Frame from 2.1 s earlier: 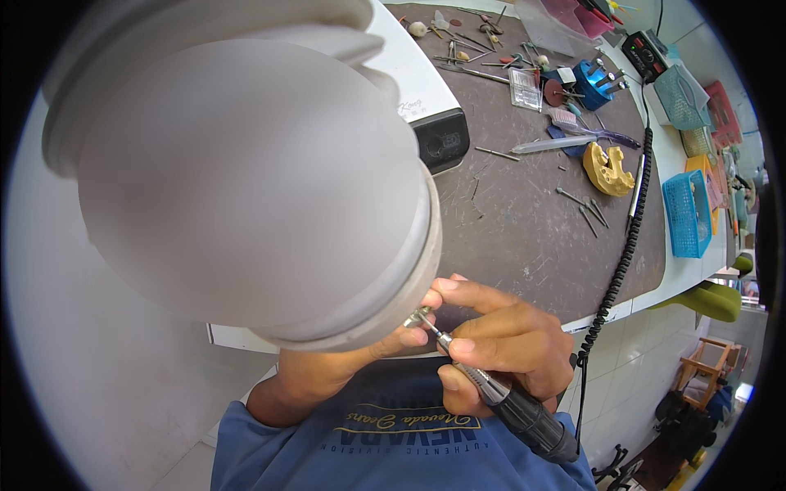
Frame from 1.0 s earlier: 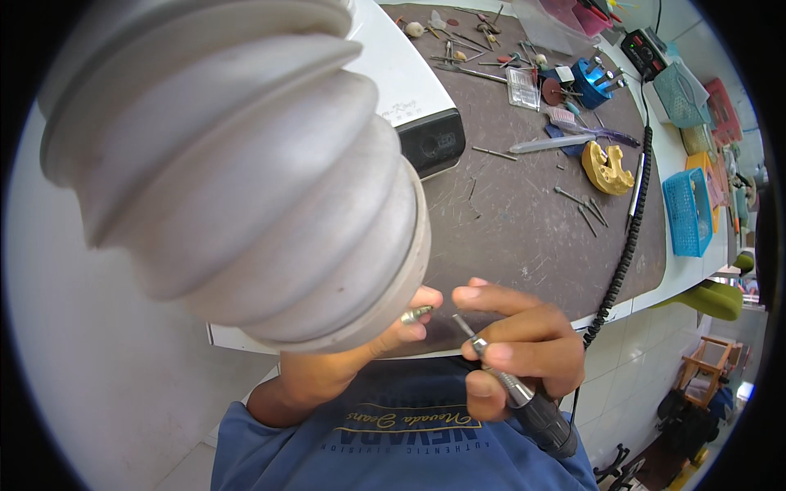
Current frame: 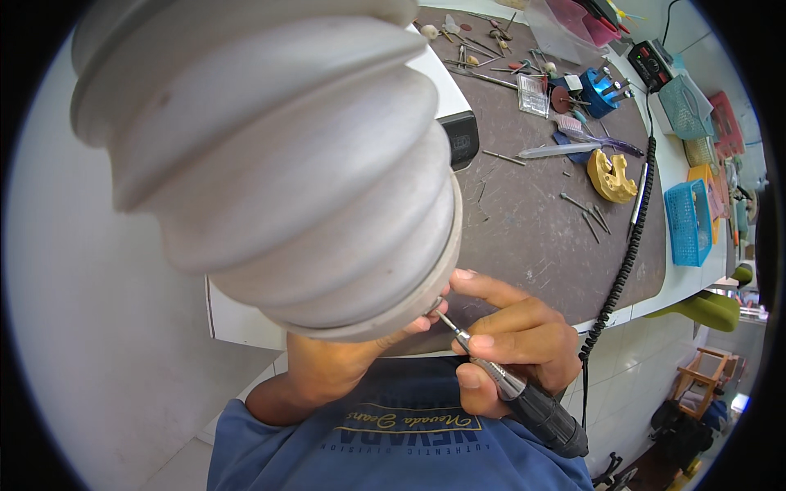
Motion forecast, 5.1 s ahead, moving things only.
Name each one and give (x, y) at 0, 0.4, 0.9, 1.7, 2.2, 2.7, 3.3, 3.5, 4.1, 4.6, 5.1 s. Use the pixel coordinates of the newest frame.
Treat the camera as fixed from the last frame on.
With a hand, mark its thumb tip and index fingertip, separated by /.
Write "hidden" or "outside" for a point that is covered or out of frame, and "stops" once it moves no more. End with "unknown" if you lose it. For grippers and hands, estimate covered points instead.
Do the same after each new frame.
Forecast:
black and silver rotary handpiece: (518, 396) (512, 395) (513, 395) (519, 389) (516, 390) (518, 390) (526, 381) (526, 379) (534, 380) (525, 389) (524, 387)
left hand: (426, 319)/(412, 282) (427, 327)/(422, 286) (429, 324)/(422, 286) (428, 325)/(429, 289) (431, 326)/(419, 288) (430, 328)/(414, 286) (428, 324)/(426, 289) (428, 321)/(426, 288) (428, 322)/(428, 287) (437, 330)/(429, 287) (437, 331)/(429, 287)
right hand: (445, 368)/(473, 340) (438, 364)/(463, 340) (438, 364)/(460, 340) (440, 367)/(460, 336) (437, 365)/(457, 338) (444, 370)/(465, 334) (446, 362)/(463, 334) (449, 362)/(467, 335) (453, 371)/(471, 336) (443, 371)/(466, 342) (442, 366)/(463, 338)

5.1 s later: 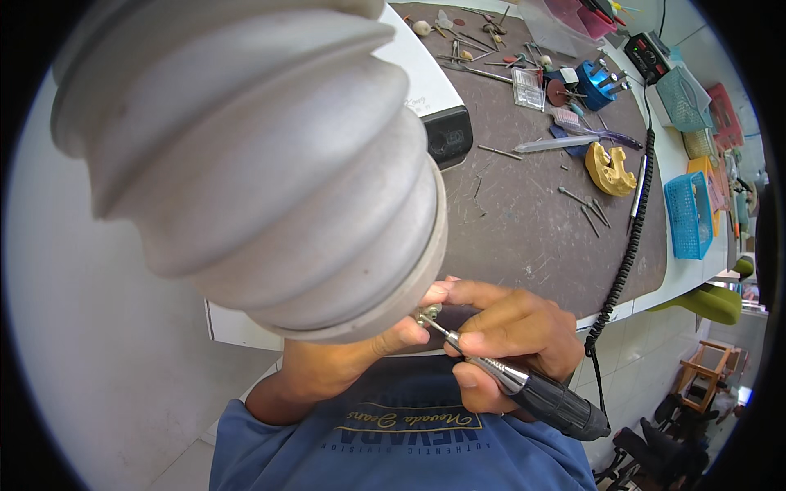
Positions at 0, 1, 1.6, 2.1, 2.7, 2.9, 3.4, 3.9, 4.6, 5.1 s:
black and silver rotary handpiece: (522, 385) (522, 379) (530, 382) (515, 395) (516, 387) (518, 384) (510, 385) (492, 396) stops
small metal dental crown framework: (427, 315) (425, 314) (425, 317) (422, 306) (423, 306) (424, 304) (424, 293) (432, 305) stops
left hand: (433, 330)/(424, 285) (426, 324)/(415, 288) (422, 327)/(417, 293) (426, 322)/(389, 283) (426, 319)/(399, 283) (427, 318)/(398, 282) (414, 302)/(395, 287) (420, 314)/(401, 307) stops
right hand: (440, 365)/(459, 337) (440, 364)/(457, 333) (449, 373)/(468, 342) (441, 371)/(465, 339) (439, 360)/(461, 330) (443, 360)/(471, 328) (442, 354)/(494, 326) (426, 355)/(466, 336) stops

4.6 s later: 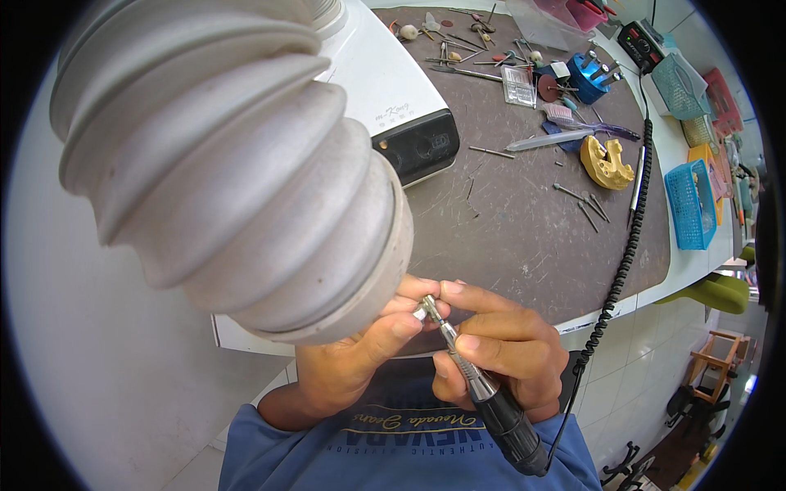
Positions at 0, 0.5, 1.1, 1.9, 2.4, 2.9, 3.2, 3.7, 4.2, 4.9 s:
black and silver rotary handpiece: (488, 396) (488, 397) (490, 394) (488, 393) (489, 394) (493, 393) (491, 396) (501, 413) (497, 404) (506, 398)
small metal dental crown framework: (425, 307) (424, 307) (427, 307) (427, 305) (425, 303) (427, 306) (423, 306) (428, 305) (437, 295) (441, 308)
left hand: (409, 317)/(393, 313) (408, 313)/(391, 313) (414, 319)/(393, 314) (414, 317)/(394, 313) (410, 312)/(391, 310) (407, 310)/(390, 310) (406, 312)/(389, 312) (408, 298)/(397, 285) (421, 306)/(420, 271) (420, 308)/(414, 292)
right hand: (423, 361)/(458, 337) (425, 359)/(461, 337) (424, 359)/(460, 337) (422, 355)/(458, 334) (423, 353)/(460, 333) (425, 356)/(461, 334) (426, 358)/(461, 336) (436, 391)/(475, 365) (431, 374)/(469, 354) (434, 368)/(473, 343)

